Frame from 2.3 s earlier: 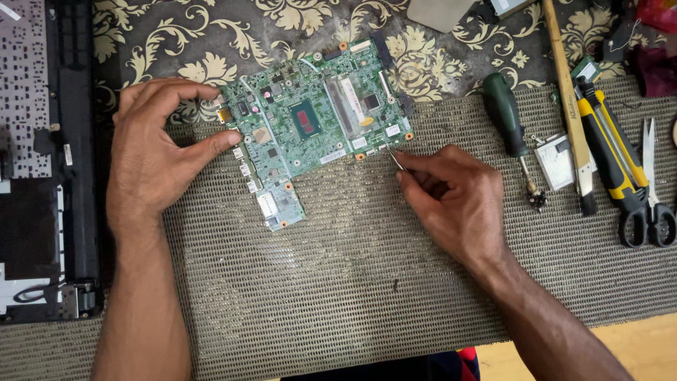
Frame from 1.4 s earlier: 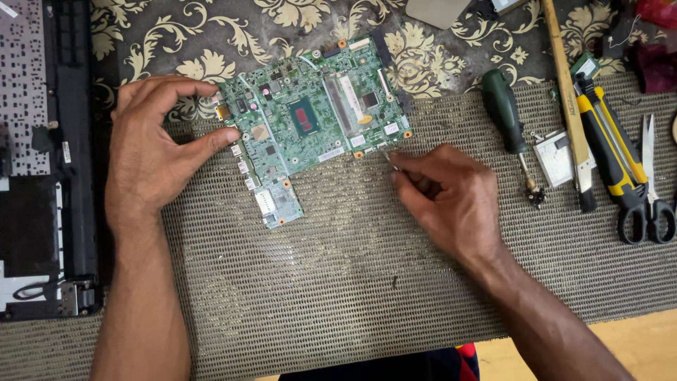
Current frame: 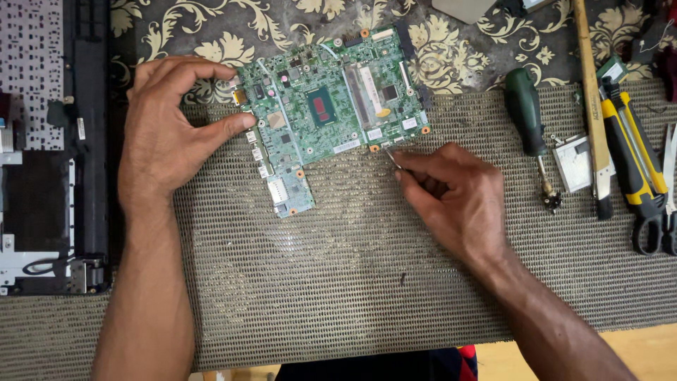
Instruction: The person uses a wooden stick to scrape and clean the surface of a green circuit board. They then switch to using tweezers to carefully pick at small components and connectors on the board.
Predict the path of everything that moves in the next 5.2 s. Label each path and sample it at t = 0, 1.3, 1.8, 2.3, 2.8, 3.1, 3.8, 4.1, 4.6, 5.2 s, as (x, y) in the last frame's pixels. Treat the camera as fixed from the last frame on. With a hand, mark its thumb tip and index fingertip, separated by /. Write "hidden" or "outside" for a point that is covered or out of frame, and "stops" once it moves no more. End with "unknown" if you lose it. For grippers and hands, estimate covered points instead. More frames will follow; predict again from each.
metal tweezers: (400, 167) (402, 163) (401, 165) (401, 165) (403, 164) (404, 162) (398, 168) (397, 174) (475, 226) (475, 226)
brush with long wooden handle: (590, 97) (590, 97) (590, 97) (590, 97) (590, 97) (590, 97) (590, 97) (590, 97) (597, 86) (580, 81)
right hand: (400, 175)/(400, 155) (401, 170)/(402, 153) (400, 175)/(400, 154) (401, 176)/(402, 155) (403, 173)/(403, 154) (405, 171)/(406, 149) (397, 175)/(396, 155) (400, 183)/(394, 163) (591, 149)/(601, 115) (591, 141)/(603, 114)

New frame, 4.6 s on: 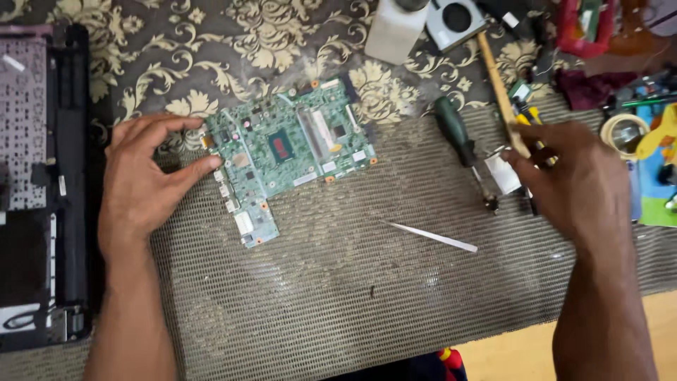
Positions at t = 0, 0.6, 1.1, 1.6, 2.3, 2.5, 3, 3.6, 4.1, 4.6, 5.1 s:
brush with long wooden handle: (504, 106) (491, 104) (560, 100) outside outside outside (485, 31) (422, 71) (436, 147) (454, 257) (440, 268)
right hand: (511, 156)/(514, 128) (511, 150)/(516, 127) (517, 115)/(504, 125) outside outside outside (382, 118)/(382, 111) (361, 158)/(356, 155) (373, 158)/(367, 155) (377, 180)/(357, 172) (356, 196)/(343, 188)

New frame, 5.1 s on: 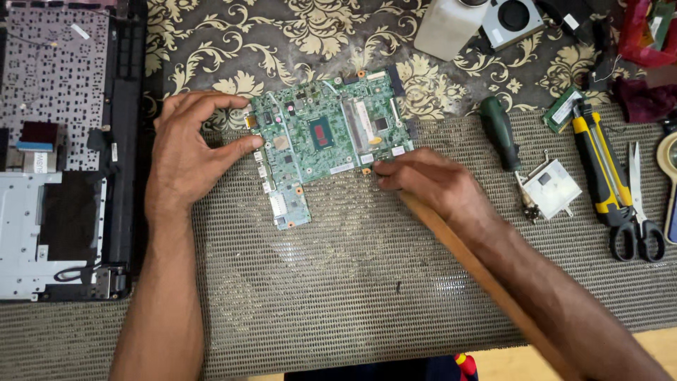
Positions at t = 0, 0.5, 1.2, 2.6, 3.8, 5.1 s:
brush with long wooden handle: (481, 275) (486, 276) (462, 280) (528, 128) (530, 230) (557, 126)
right hand: (392, 193)/(382, 184) (403, 185)/(397, 175) (388, 200)/(375, 185) (405, 151)/(404, 153) (400, 182)/(395, 172) (433, 150)/(437, 136)

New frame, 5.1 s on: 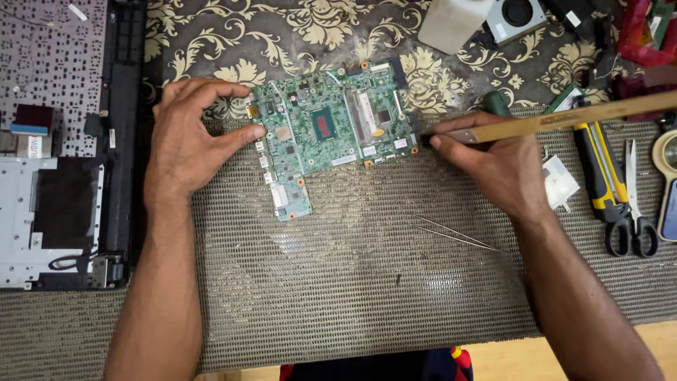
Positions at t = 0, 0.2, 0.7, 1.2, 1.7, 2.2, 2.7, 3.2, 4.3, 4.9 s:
brush with long wooden handle: (561, 120) (544, 110) (552, 131) (491, 248) (433, 218) (573, 108) (563, 139) (465, 76) (424, 63) (504, 204)
left hand: (263, 135)/(245, 94) (264, 134)/(244, 94) (264, 136)/(245, 96) (263, 137)/(245, 94) (262, 133)/(245, 93) (263, 134)/(247, 93) (268, 136)/(255, 100) (298, 172)/(244, 111) (298, 176)/(247, 106) (299, 172)/(249, 106)
right hand: (436, 142)/(440, 128) (392, 160)/(398, 151) (410, 147)/(415, 138) (385, 175)/(374, 164) (387, 183)/(378, 177) (443, 130)/(443, 116) (431, 164)/(429, 149) (359, 189)/(353, 189) (366, 186)/(361, 174) (375, 191)/(362, 178)

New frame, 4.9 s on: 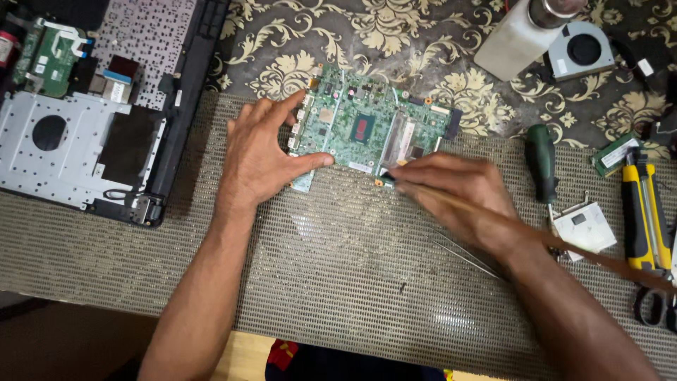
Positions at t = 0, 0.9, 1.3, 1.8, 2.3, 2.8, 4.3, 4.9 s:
brush with long wooden handle: (529, 232) (553, 216) (464, 244) (455, 290) (533, 105) (536, 122) (548, 260) (474, 294)
right hand: (401, 192)/(391, 178) (444, 181)/(433, 175) (403, 202)/(391, 190) (416, 193)/(387, 185) (396, 200)/(395, 190) (404, 190)/(402, 183) (428, 200)/(428, 194) (413, 208)/(400, 182)

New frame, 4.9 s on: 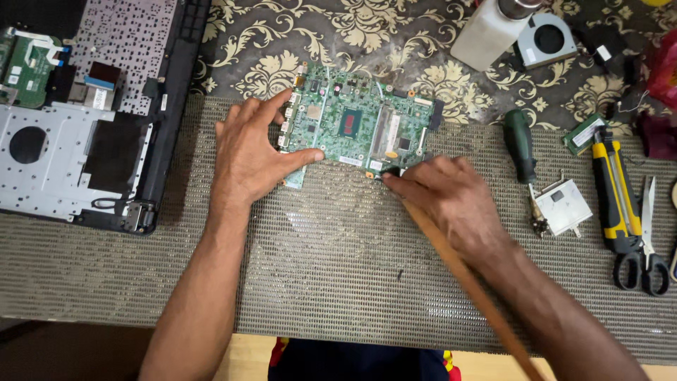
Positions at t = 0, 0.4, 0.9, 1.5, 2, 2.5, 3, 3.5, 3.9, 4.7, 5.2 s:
brush with long wooden handle: (465, 277) (468, 277) (489, 260) (454, 272) (532, 257) (415, 266) (477, 249) (460, 261) (464, 260) (464, 269) (439, 236)
right hand: (402, 201)/(388, 177) (389, 192)/(383, 183) (415, 205)/(404, 195) (399, 200)/(390, 182) (416, 198)/(409, 182) (379, 215)/(378, 188) (400, 203)/(392, 180) (386, 201)/(381, 189) (392, 212)/(388, 198) stops

